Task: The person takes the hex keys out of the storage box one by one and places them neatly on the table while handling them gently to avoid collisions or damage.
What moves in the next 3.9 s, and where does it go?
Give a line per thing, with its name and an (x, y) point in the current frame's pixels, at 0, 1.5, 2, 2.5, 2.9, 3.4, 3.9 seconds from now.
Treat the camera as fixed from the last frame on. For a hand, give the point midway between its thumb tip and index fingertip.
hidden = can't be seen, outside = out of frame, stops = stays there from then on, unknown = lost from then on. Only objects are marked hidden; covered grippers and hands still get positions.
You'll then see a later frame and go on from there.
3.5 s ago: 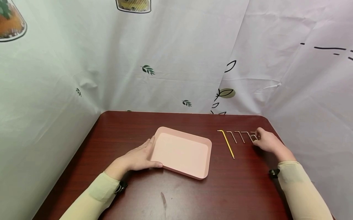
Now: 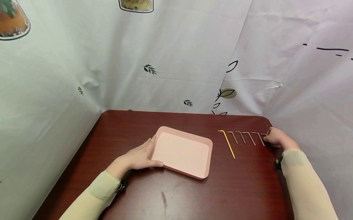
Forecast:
right hand: (268, 139) (267, 140) (267, 141) (266, 140) (266, 136) (261, 136) unknown

